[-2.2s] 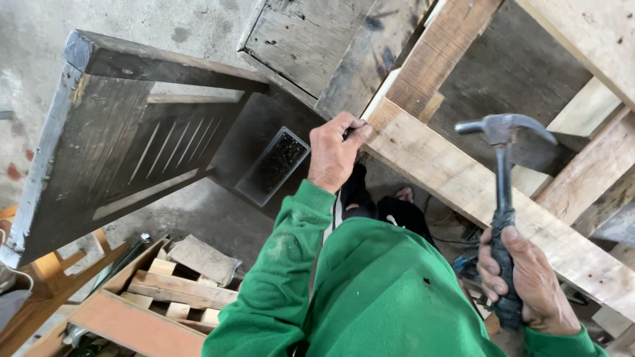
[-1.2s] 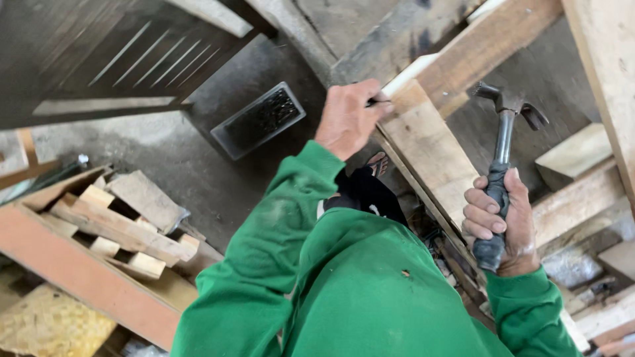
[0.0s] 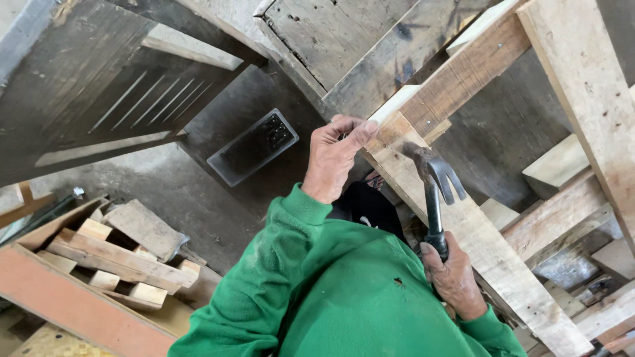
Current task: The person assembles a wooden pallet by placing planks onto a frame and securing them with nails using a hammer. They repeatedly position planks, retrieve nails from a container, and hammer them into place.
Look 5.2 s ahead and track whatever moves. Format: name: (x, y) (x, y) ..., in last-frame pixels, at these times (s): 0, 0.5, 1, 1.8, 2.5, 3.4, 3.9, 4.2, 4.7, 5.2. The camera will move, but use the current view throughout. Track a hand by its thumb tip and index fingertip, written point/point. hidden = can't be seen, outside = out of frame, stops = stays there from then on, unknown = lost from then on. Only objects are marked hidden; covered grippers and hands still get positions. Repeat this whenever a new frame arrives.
claw hammer with black grip: (433, 203) (417, 202) (422, 198) (434, 190) (437, 172) (463, 230) (439, 226) (431, 225) (422, 223) (381, 250)
bunch of dark nails: (351, 153) (351, 166) (358, 162) (382, 115) (377, 112) (367, 172) (349, 168) (343, 155) hidden hidden
left hand: (371, 128)/(373, 134) (341, 138)/(355, 140) (360, 128)/(369, 133) (389, 110)/(387, 105) (383, 113)/(383, 109) (381, 170)/(376, 162) (361, 169)/(357, 162) (356, 159)/(352, 153) (357, 109)/(346, 117) (357, 112)/(344, 123)
right hand: (423, 245)/(429, 250) (411, 238)/(415, 241) (417, 233)/(419, 236) (430, 228)/(431, 230) (432, 211)/(434, 221) (456, 267)/(454, 270) (439, 265)/(440, 270) (429, 261)/(431, 262) (422, 252)/(422, 262) (421, 283)/(419, 258)

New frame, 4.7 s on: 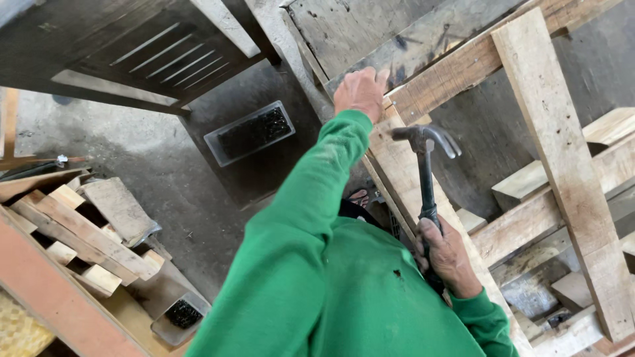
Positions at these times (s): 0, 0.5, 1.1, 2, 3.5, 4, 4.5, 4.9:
claw hammer with black grip: (427, 190) (383, 210) (393, 212) (424, 158) (439, 161) (422, 182) (483, 320) outside
left hand: (388, 71)/(374, 81) (387, 74)/(371, 87) (373, 70)/(361, 79) (353, 65)/(344, 72) (344, 56)/(336, 63) (364, 60)/(357, 66) (514, 174)/(486, 162) (508, 230)/(478, 205)
right hand: (423, 216)/(418, 230) (417, 245)/(419, 221) (403, 247)/(410, 229) (420, 186)/(418, 201) (434, 199)/(434, 205) (413, 213)/(409, 213) (454, 338)/(443, 334) outside

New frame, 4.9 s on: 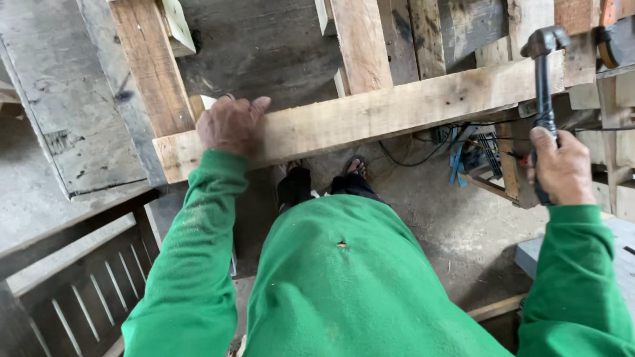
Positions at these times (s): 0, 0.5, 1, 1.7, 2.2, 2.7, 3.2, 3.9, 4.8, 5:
claw hammer with black grip: (543, 104) (560, 106) (521, 115) outside outside (464, 139) (457, 194) (413, 206) (348, 208) (323, 212)
bunch of dark nails: hidden hidden hidden hidden (333, 80) (309, 136) (327, 170) hidden (241, 89) (235, 94)
left hand: (267, 99)/(246, 118) (262, 103)/(242, 120) (353, 70)/(328, 86) (338, 73)/(331, 91) (353, 77)/(336, 90) (296, 108)/(308, 102) (316, 144)/(322, 138) (214, 92)/(217, 91) (241, 87)/(237, 85) (239, 90)/(230, 78)
right hand: (534, 128)/(536, 146) (556, 134)/(551, 146) (500, 140)/(495, 148) outside outside (456, 173)/(450, 161) (451, 235)/(448, 220) (411, 244)/(410, 229) (355, 252)/(361, 237) (334, 250)/(343, 230)

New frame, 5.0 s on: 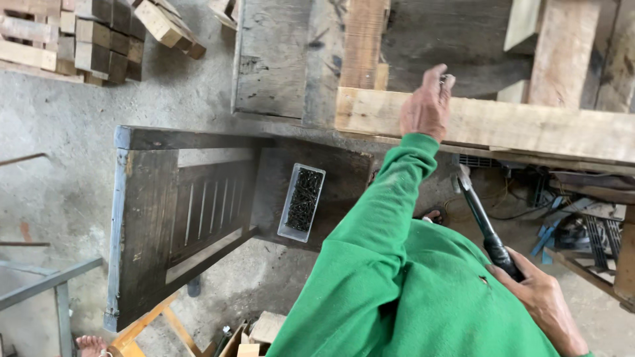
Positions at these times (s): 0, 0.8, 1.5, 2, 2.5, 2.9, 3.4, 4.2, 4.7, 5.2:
claw hammer with black grip: (481, 220) (476, 189) (515, 206) (518, 204) (514, 210) (538, 224) (548, 226) (540, 221) (570, 219) (589, 221)
bunch of dark nails: (442, 78) (409, 80) (510, 136) (561, 158) (558, 130) (551, 136) (550, 140) (516, 108) (524, 98) (522, 99)
left hand: (452, 75)/(441, 62) (426, 74)/(416, 80) (512, 111)/(518, 110) (581, 135)/(574, 147) (571, 141)/(575, 133) (566, 144)/(573, 138) (566, 147)/(574, 141) (538, 97)/(524, 103) (542, 90)/(526, 100) (539, 91)/(529, 96)
right hand: (491, 263)/(498, 245) (501, 243)/(523, 218) (530, 250)/(532, 234) (542, 238)/(540, 236) (534, 234)/(530, 240) (551, 243)/(546, 250) (556, 243)/(551, 250) (554, 245)/(550, 253) (587, 238)/(582, 247) (586, 246)/(575, 255)

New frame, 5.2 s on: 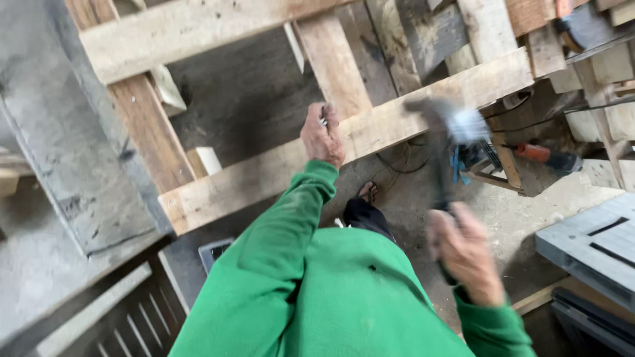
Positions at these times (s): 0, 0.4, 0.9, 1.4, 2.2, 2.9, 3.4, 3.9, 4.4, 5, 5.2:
claw hammer with black grip: (442, 178) (406, 199) (419, 188) (440, 82) (438, 73) stops
pale wooden plank with brown patch: (213, 22) (213, 22) (213, 22) (213, 22) outside outside outside outside outside outside outside
bunch of dark nails: (323, 120) (324, 129) (319, 124) (318, 120) hidden hidden outside hidden hidden hidden hidden
left hand: (330, 109)/(328, 113) (330, 110)/(328, 115) (327, 113)/(328, 122) (330, 103)/(327, 109) outside/(287, 5) outside outside outside outside outside outside
right hand: (429, 218)/(428, 226) (402, 214)/(403, 225) (414, 217)/(413, 227) (487, 92)/(496, 77) outside outside outside outside outside outside outside

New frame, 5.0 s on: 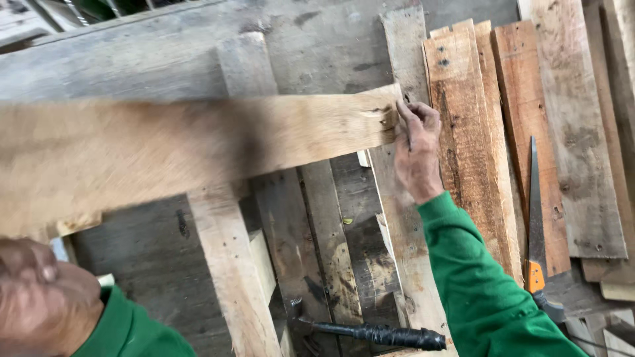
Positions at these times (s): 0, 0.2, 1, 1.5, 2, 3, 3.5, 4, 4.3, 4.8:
pale wooden plank with brown patch: (218, 141) (155, 88) (338, 176) (232, 158) (164, 182) (228, 155) (235, 148) (256, 136) (262, 135) (240, 153)
left hand: outside outside/(48, 296) (250, 227)/(266, 223) (50, 208)/(73, 216) (257, 154)/(243, 130) (377, 147)/(351, 90) (371, 156)/(347, 106) (375, 156)/(356, 86) (375, 151)/(354, 84) (374, 150)/(355, 87)
right hand: (392, 123)/(396, 97) (370, 147)/(381, 111) (352, 157)/(341, 152) (305, 195)/(305, 192) (385, 135)/(390, 129) (383, 181)/(378, 183) (395, 175)/(407, 155) (391, 135)/(402, 115) (391, 132)/(403, 111) (386, 151)/(395, 148)

